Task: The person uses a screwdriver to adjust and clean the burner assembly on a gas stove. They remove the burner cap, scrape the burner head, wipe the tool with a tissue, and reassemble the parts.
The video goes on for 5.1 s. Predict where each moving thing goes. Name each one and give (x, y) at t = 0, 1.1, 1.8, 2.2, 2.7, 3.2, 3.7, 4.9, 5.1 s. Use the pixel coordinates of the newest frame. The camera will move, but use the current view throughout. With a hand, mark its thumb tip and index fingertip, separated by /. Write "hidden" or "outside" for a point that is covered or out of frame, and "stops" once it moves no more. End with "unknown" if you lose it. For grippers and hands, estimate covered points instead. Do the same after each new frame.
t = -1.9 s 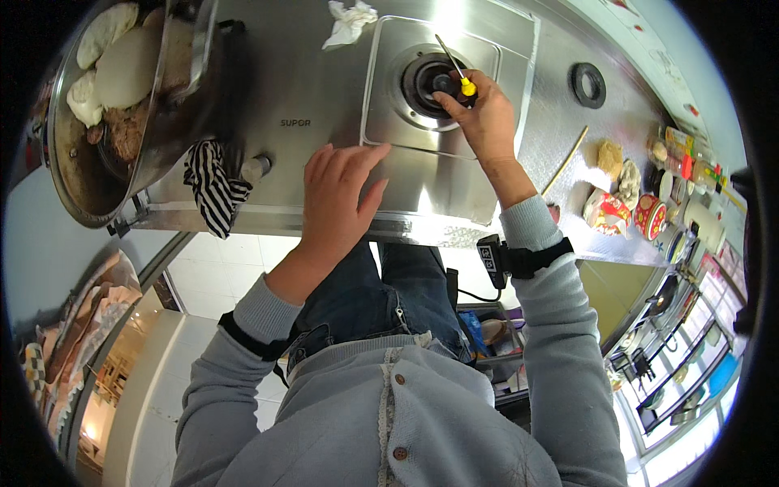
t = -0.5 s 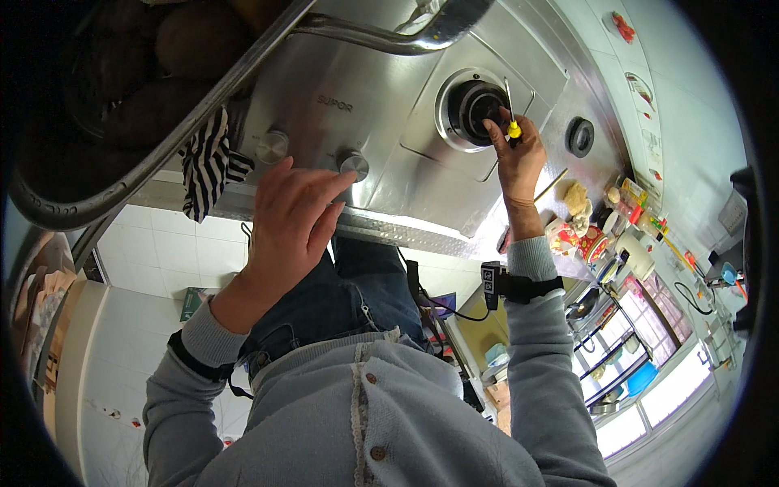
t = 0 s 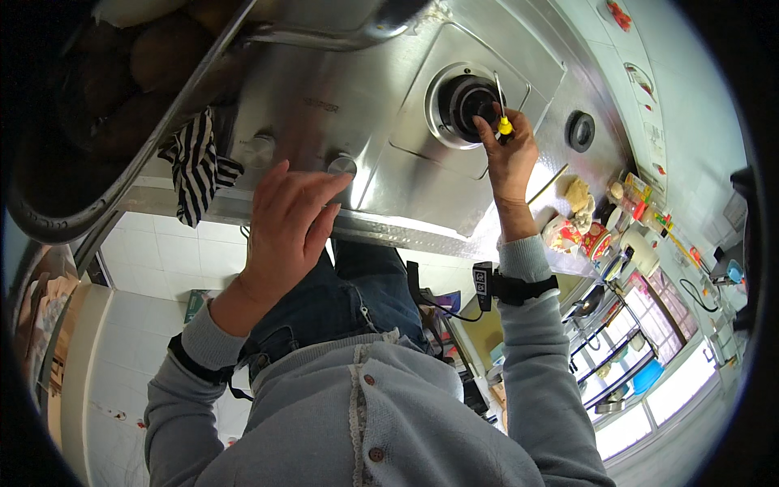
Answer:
yellow and black screwdriver: (504, 121) (582, 128) (496, 119) (484, 117) (487, 119) (485, 117) (486, 117) (502, 243) (500, 254)
black outer burner ring: (581, 130) (573, 125) (494, 114) (478, 110) (481, 111) (478, 111) (478, 110) (468, 101) (455, 91)
left hand: (330, 207)/(346, 177) (341, 248)/(352, 224) unknown
right hand: (476, 118)/(496, 112) (562, 117)/(583, 134) (470, 137)/(522, 89) (459, 133)/(509, 84) (460, 132)/(511, 89) (460, 132)/(508, 86) (462, 133)/(506, 85) (496, 239)/(500, 229) (496, 249)/(499, 240)

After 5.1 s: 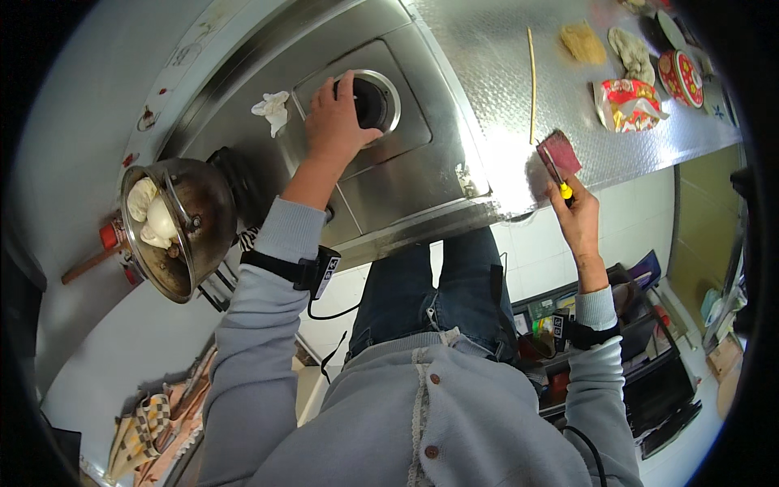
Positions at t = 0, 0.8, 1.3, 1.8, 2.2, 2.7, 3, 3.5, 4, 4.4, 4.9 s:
black outer burner ring: (359, 103) (353, 106) (353, 107) (354, 105) (355, 105) (355, 106) (356, 108) (358, 110) (333, 104) (275, 147) (276, 143)
left hand: (374, 132)/(348, 72) (363, 133)/(346, 75) (369, 131)/(337, 79) (375, 126)/(335, 79) (371, 128)/(338, 77) (370, 130)/(345, 76) (358, 134)/(354, 76) (349, 136)/(369, 80) (347, 143)/(336, 69) (173, 191)/(304, 81) (181, 167)/(304, 84)

